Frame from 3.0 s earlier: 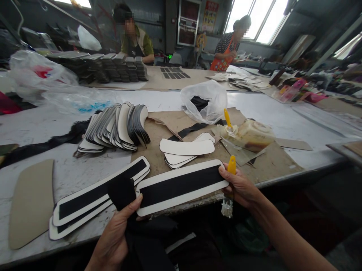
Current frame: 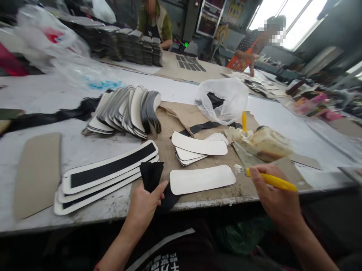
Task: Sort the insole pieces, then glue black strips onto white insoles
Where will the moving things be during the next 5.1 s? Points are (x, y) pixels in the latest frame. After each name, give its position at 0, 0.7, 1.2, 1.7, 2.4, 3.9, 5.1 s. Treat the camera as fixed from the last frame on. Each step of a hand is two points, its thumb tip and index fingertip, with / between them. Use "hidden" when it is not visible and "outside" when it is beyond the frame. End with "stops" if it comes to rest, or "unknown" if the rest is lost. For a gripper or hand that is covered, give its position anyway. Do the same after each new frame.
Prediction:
yellow-handled glue brush: (266, 178) (204, 202) (252, 196) (202, 177) (201, 178) (242, 174) (215, 188)
bunch of black strips: (153, 179) (163, 202) (185, 233) (162, 176) (167, 173) (170, 174) (84, 200)
white insole: (203, 179) (203, 179) (203, 179) (203, 179) (203, 179) (203, 179) (169, 184)
black fabric strip: hidden (183, 187) (248, 189) (201, 185) (200, 188) (198, 184) (174, 182)
left hand: (170, 181)/(163, 193) (180, 205)/(182, 215) (199, 228)/(197, 237) (176, 181)/(168, 196) (178, 180)/(170, 193) (180, 180)/(174, 200) (105, 205)/(90, 222)
right hand: (254, 172)/(252, 174) (183, 190)/(188, 200) (243, 178)/(239, 181) (187, 179)/(194, 183) (193, 182)/(196, 182) (225, 172)/(231, 170) (204, 167)/(210, 176)

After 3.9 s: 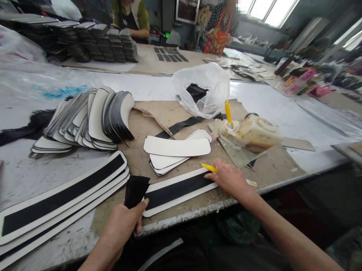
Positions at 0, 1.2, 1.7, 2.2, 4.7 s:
yellow-handled glue brush: (226, 175) (181, 210) (150, 156) (216, 148) hidden
bunch of black strips: (136, 193) outside (29, 233) (67, 205) hidden
white insole: (181, 191) (126, 213) (80, 204) (42, 196) (42, 196)
black fabric strip: (181, 191) (140, 203) (91, 200) (42, 196) (42, 196)
left hand: (150, 197)/(140, 227) outside unknown
right hand: (208, 174)/(215, 170) (165, 185)/(179, 192) (136, 154)/(145, 165) (204, 148)/(210, 156) unknown

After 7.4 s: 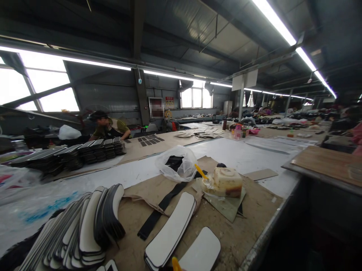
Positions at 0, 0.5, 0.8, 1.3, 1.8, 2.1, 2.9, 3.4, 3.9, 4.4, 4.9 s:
yellow-handled glue brush: hidden hidden (217, 233) outside outside outside (214, 238) (212, 237) (219, 230) (217, 230) (215, 248)
white insole: (199, 252) (199, 252) (199, 252) (199, 252) (199, 252) (199, 252) (199, 252) (199, 252) (199, 252) outside outside
black fabric strip: hidden hidden (205, 246) outside outside outside outside outside outside outside outside

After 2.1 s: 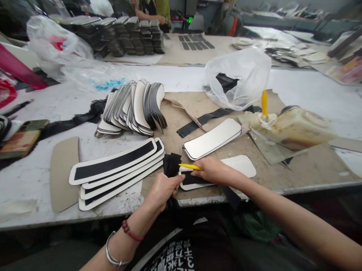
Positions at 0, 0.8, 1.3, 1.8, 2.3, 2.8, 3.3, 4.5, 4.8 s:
yellow-handled glue brush: (201, 169) (247, 165) (244, 163) (257, 163) (266, 165) (262, 177) (245, 176) (242, 183) (239, 179)
bunch of black strips: (171, 166) (175, 167) (176, 167) (177, 166) (175, 169) (149, 185) (136, 188) (128, 191) (121, 192)
white insole: (218, 172) (218, 172) (218, 172) (218, 172) (217, 176) (209, 185) (192, 185) (187, 188) (181, 187)
black fabric strip: (212, 179) (211, 175) (211, 173) (213, 174) (216, 176) (210, 184) (193, 184) (188, 187) (181, 186)
left hand: (186, 174)/(179, 183) (187, 175)/(179, 190) (186, 174)/(179, 192) (186, 174)/(180, 194) (187, 176)/(175, 196) (167, 191)/(153, 206) (154, 190)/(145, 200) (150, 187)/(148, 185) (148, 187)/(145, 183)
right hand: (192, 173)/(194, 174) (234, 165)/(238, 166) (233, 165)/(237, 166) (234, 162)/(247, 164) (246, 163)/(256, 171) (243, 167)/(250, 174) (225, 168)/(229, 176) (224, 171)/(227, 176) (222, 171)/(227, 181)

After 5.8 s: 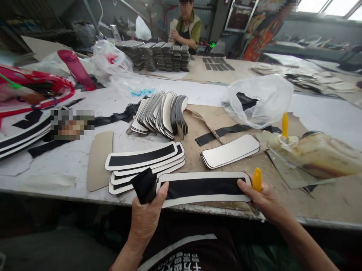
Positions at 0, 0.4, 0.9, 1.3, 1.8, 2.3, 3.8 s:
yellow-handled glue brush: (257, 190) (255, 193) (264, 191) (248, 200) (248, 209) (264, 196) (262, 140)
bunch of black strips: (145, 187) (145, 182) (163, 183) (167, 185) (166, 186) (162, 188) (188, 167)
white insole: (204, 187) (202, 188) (212, 189) (208, 188) (203, 190) (211, 189) (148, 154)
black fabric strip: (204, 187) (202, 188) (212, 189) (207, 188) (203, 190) (211, 189) (148, 154)
white insole: (230, 151) (230, 151) (230, 151) (230, 151) (230, 151) (230, 151) (224, 154)
left hand: (169, 186)/(161, 183) (165, 181)/(162, 184) (183, 186)/(175, 193) (184, 188)/(175, 202) (186, 192)/(176, 206) (184, 192)/(175, 202) (203, 170)/(195, 170)
right hand: (237, 182)/(242, 190) (242, 179)/(244, 189) (243, 181)/(250, 193) (249, 194)/(237, 178) (245, 204)/(228, 186) (242, 181)/(248, 190) (253, 138)/(256, 139)

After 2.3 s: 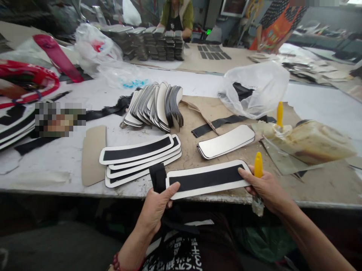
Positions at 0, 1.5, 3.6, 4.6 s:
yellow-handled glue brush: (258, 182) (258, 130) (298, 119) (251, 176)
bunch of black strips: (158, 179) (185, 158) hidden (189, 169)
white insole: (208, 178) (144, 148) stops
black fabric strip: (208, 178) (144, 148) stops
white insole: (227, 142) (222, 144) hidden (226, 173)
left hand: (180, 182)/(172, 192) (199, 160)/(191, 161) unknown
right hand: (237, 169)/(243, 178) (249, 128)/(252, 129) (291, 120)/(294, 122) (241, 172)/(241, 173)

